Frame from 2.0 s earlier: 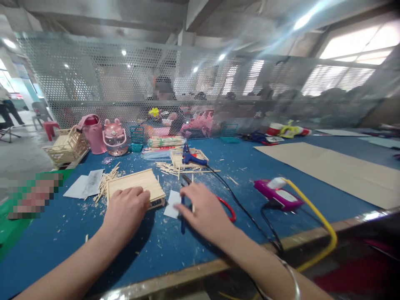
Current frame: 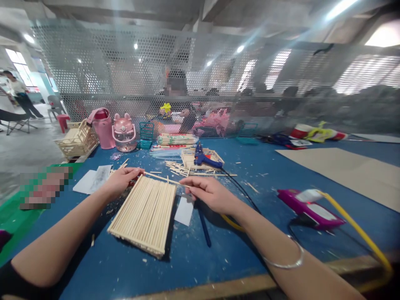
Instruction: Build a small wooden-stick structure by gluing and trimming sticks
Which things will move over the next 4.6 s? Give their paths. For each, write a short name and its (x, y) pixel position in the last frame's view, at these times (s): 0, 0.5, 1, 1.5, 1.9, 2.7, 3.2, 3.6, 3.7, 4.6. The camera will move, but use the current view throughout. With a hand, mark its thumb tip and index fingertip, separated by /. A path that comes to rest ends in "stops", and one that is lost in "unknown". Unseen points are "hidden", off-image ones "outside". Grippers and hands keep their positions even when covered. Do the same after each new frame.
flat wooden-stick platform: (144, 212) (144, 212) (144, 212) (144, 212) (144, 212) (149, 194) (141, 192) stops
thin wooden stick: (162, 178) (162, 181) (162, 182) (162, 181) (161, 181) (181, 186) (176, 194) (172, 197) (179, 187) (194, 193)
blue-handled cutting pliers: (204, 225) (204, 225) (204, 225) (204, 225) (204, 225) (204, 225) (204, 225) (204, 225) (204, 225) (212, 197)
scissors with red and yellow handles: (229, 219) (229, 219) (229, 219) (229, 219) (229, 219) (229, 219) (229, 219) (229, 219) (229, 219) (230, 210)
left hand: (144, 170)/(146, 173) (146, 173)/(145, 175) (148, 174)/(145, 178) (147, 175)/(144, 178) (147, 173)/(145, 176) (133, 216)/(145, 204) (177, 196)/(177, 196) (171, 197)/(170, 210) (167, 194)/(166, 206) (188, 209)/(185, 217)
right hand: (189, 188)/(179, 185) (186, 189)/(176, 187) (183, 188)/(177, 190) (179, 187)/(175, 190) (179, 187)/(176, 190) (185, 183)/(185, 184) (182, 196)/(176, 197) (183, 202)/(175, 196) (195, 192)/(187, 178) (216, 195)/(225, 210)

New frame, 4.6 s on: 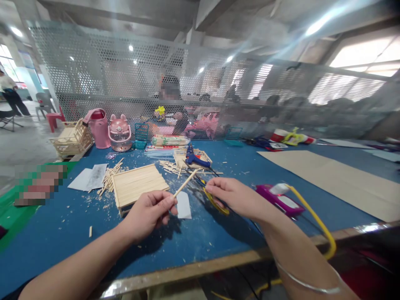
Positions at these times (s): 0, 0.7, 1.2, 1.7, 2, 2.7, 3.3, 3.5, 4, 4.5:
thin wooden stick: (184, 184) (179, 180) (181, 181) (192, 197) (205, 219) (171, 176) (172, 178) (171, 179) (166, 190) (177, 196)
blue-handled cutting pliers: (199, 187) (184, 206) (194, 179) (178, 175) (194, 188) (179, 194) (178, 195) (177, 194) (176, 196) (188, 194)
scissors with red and yellow handles: (214, 198) (196, 192) (220, 201) stops
left hand: (179, 196)/(177, 206) (175, 192)/(174, 201) (174, 193)/(175, 202) (183, 209)/(183, 219) (190, 223)/(188, 236) (168, 185)/(169, 200) (167, 187)/(168, 203) (167, 187)/(168, 204) (168, 189)/(164, 207) (178, 198)/(173, 215)
right hand: (203, 188)/(210, 200) (194, 196)/(202, 204) (210, 175)/(213, 182) (204, 193)/(198, 191) (198, 230)/(174, 188) (193, 210)/(175, 182) (194, 212)/(174, 186) (192, 211)/(171, 187) (189, 207)/(178, 181) (201, 216)/(188, 211)

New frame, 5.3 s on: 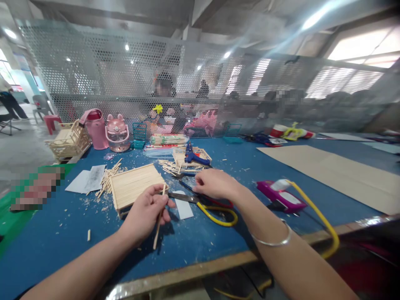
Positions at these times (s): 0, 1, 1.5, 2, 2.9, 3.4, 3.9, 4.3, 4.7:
thin wooden stick: (160, 216) (164, 194) (185, 212) (187, 193) (183, 186) (185, 186) (198, 204) (203, 207) (200, 203)
small white sandpaper strip: (184, 206) (180, 202) (183, 206) (175, 207) stops
left hand: (173, 192)/(168, 190) (170, 193)/(170, 198) (181, 206)/(181, 214) (186, 242)/(181, 235) (184, 240)/(183, 235) (184, 240)/(184, 234) (183, 240)/(184, 233) (183, 239)/(183, 235) (183, 237)/(184, 232)
right hand: (195, 187)/(202, 191) (178, 209)/(187, 204) (187, 190)/(181, 190) (179, 204)/(181, 212) (177, 200)/(176, 204) (175, 197)/(180, 205) (184, 209)/(183, 215) (187, 210)/(185, 217) (184, 206)/(180, 207)

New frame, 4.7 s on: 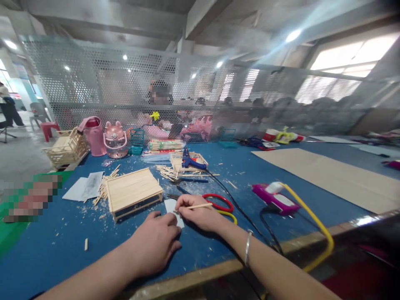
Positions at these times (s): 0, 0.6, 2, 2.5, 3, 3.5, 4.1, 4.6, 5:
thin wooden stick: (197, 207) (182, 196) (174, 190) (154, 177) (150, 163) (153, 172) (155, 176) (155, 177) (175, 174)
left hand: (181, 241)/(182, 236) (176, 234)/(179, 236) (175, 212)/(173, 223) (184, 233)/(186, 240) (140, 159)/(142, 161) (151, 166)/(149, 172) (151, 167)/(149, 172) (151, 163)/(150, 165) (173, 182)/(174, 184)
right hand: (181, 210)/(177, 212) (175, 204)/(178, 215) (168, 193)/(171, 199) (158, 182)/(154, 169) (157, 179)/(153, 170) (154, 176)/(154, 174) (159, 182)/(163, 188) (159, 183)/(162, 181) (174, 172)/(178, 170)

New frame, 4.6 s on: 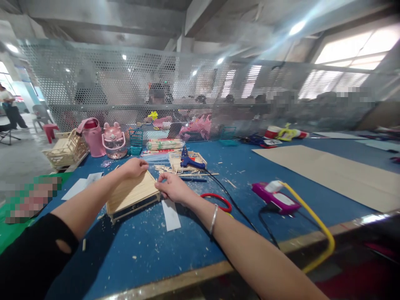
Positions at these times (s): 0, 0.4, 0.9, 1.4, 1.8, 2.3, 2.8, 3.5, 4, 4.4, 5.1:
thin wooden stick: (153, 178) (171, 175) (156, 184) (173, 198) (173, 198) (146, 175) (147, 177) (146, 183) (143, 180) (157, 189) (174, 198)
blue-handled cutting pliers: (193, 180) (193, 180) (180, 185) (175, 159) (175, 160) (167, 175) (166, 178) (165, 184) (159, 179) (181, 184) (174, 187)
left hand: (148, 164)/(148, 166) (169, 183)/(170, 185) (163, 186)/(166, 193) (172, 198)/(175, 206) (169, 196)/(174, 204) (147, 176)/(152, 179) (149, 180)/(156, 184) (155, 186)/(154, 196) (152, 182)/(151, 194) (160, 185)/(163, 192) (153, 184)/(155, 187)
right hand: (156, 184)/(159, 182) (168, 173)/(174, 170) (185, 193)/(191, 194) (190, 163)/(196, 168) (179, 197)/(159, 171) (180, 190)/(161, 170) (178, 192)/(159, 172) (175, 193)/(160, 175) (170, 191)/(159, 176) (186, 192)/(183, 182) (167, 195)/(159, 193)

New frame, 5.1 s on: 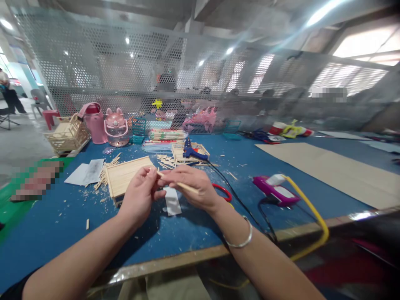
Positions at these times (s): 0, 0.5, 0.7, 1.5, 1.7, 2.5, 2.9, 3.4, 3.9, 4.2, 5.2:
thin wooden stick: (179, 184) (178, 181) (174, 182) (176, 181) (175, 180) (180, 182) (180, 204) (181, 177) (185, 181) (190, 185) (200, 189)
left hand: (159, 170)/(160, 173) (170, 210)/(168, 196) (170, 209)/(166, 197) (170, 209)/(165, 197) (170, 210)/(165, 198) (170, 208)/(164, 198) (170, 208)/(165, 198) (172, 208)/(168, 198) (174, 200)/(179, 203) (172, 211)/(173, 186) (172, 214)/(172, 192)
right hand: (174, 180)/(164, 179) (170, 191)/(174, 197) (171, 193)/(175, 200) (170, 192)/(173, 199) (171, 191)/(172, 197) (173, 192)/(174, 198) (176, 205)/(177, 212) (171, 188)/(176, 195) (175, 188)/(177, 190) (177, 195)/(179, 194) (188, 190)/(190, 186)

